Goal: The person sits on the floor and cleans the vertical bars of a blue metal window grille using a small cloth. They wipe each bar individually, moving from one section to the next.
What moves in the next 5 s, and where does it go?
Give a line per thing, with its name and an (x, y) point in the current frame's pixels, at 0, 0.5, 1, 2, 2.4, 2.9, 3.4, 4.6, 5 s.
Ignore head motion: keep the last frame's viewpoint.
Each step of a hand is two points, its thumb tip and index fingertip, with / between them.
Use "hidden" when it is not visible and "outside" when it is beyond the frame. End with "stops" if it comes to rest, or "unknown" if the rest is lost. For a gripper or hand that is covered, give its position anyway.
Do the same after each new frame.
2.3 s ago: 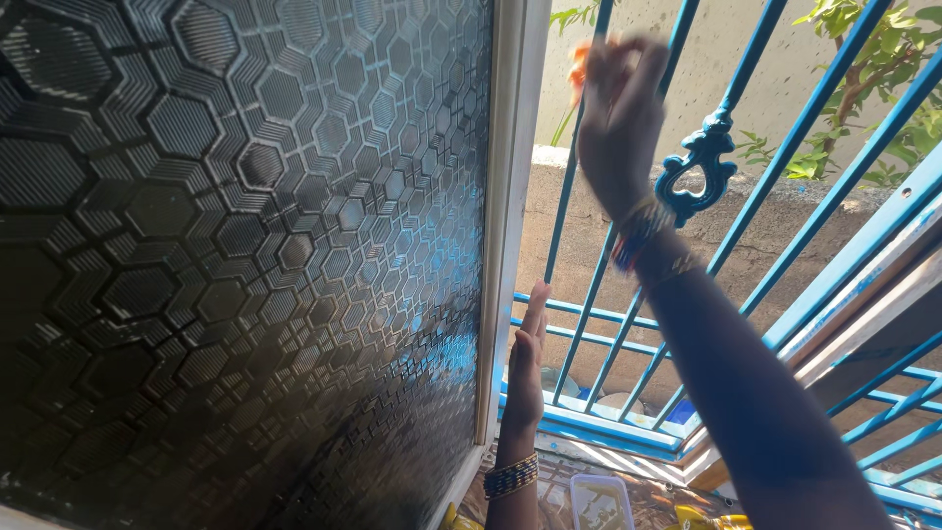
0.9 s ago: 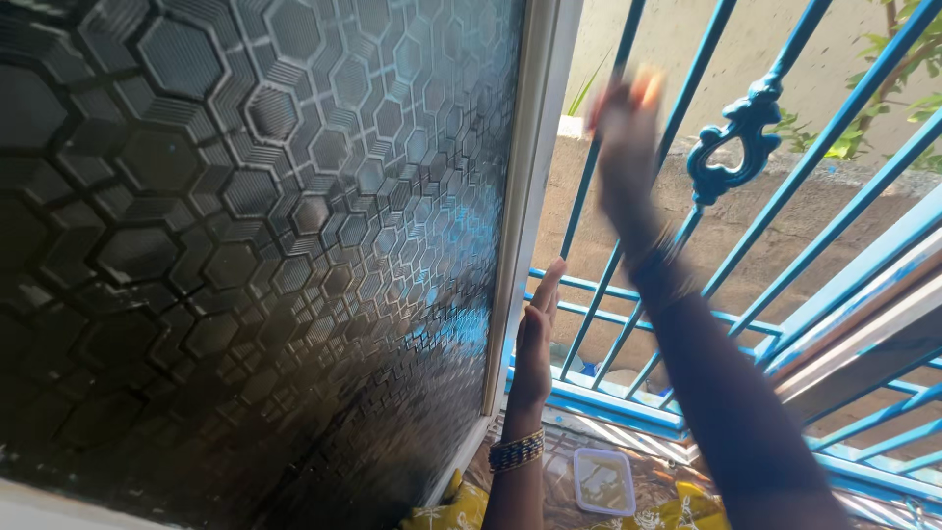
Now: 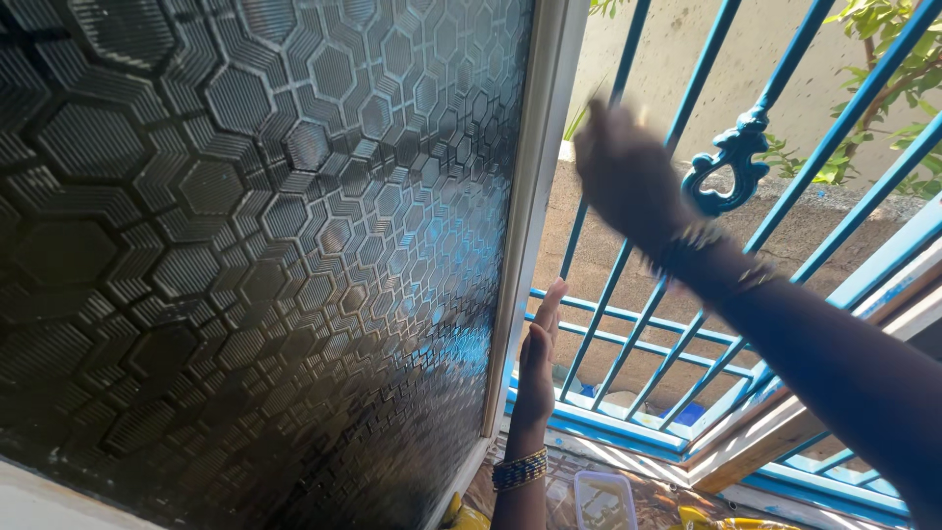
small cleaning cloth: hidden hidden hidden (556, 291) (562, 272) (577, 336) (571, 274) (562, 320) (561, 319)
left hand: (530, 328)/(559, 283) (536, 326)/(552, 277) (550, 327)/(558, 281) (546, 322)/(546, 288) (546, 326)/(543, 298) (588, 334)/(584, 321) (575, 281)/(567, 270) (567, 322)/(566, 325) (564, 323)/(562, 326)
right hand: (584, 131)/(591, 116) (582, 176)/(592, 169) outside (560, 308)/(562, 296) (562, 286)/(557, 268) (596, 351)/(586, 328) (655, 335)/(646, 320) (647, 282)/(657, 276) (640, 279)/(654, 273)

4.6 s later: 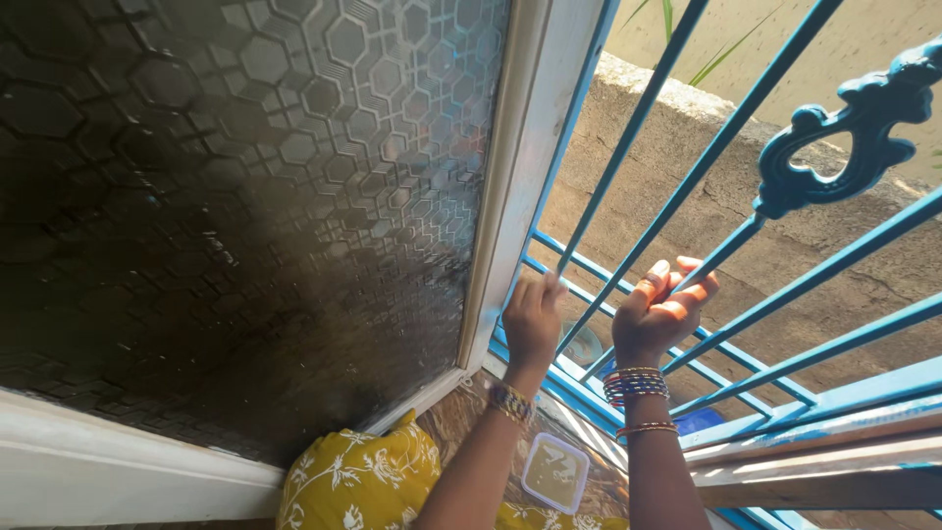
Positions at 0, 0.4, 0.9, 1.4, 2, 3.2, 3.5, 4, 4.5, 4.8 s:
small cleaning cloth: (553, 281) (552, 281) (529, 321) (522, 337) (550, 301) (591, 334) (651, 246) (638, 217) (582, 270) (566, 264)
left hand: (559, 286)/(557, 289) (555, 286)/(552, 288) (539, 322)/(531, 328) (524, 335)/(520, 337) (540, 299)/(537, 302) (599, 316)/(599, 335) (539, 281)/(576, 261) (515, 272)/(578, 259) (486, 261)/(532, 229) (492, 267)/(535, 235)
right hand: (664, 268)/(680, 265) (657, 263)/(677, 260) (649, 267)/(673, 261) (643, 266)/(673, 260) (644, 265)/(676, 259) (599, 331)/(595, 300) (655, 252)/(665, 245) (620, 251)/(626, 222) (575, 284)/(576, 271) (549, 274)/(552, 276)

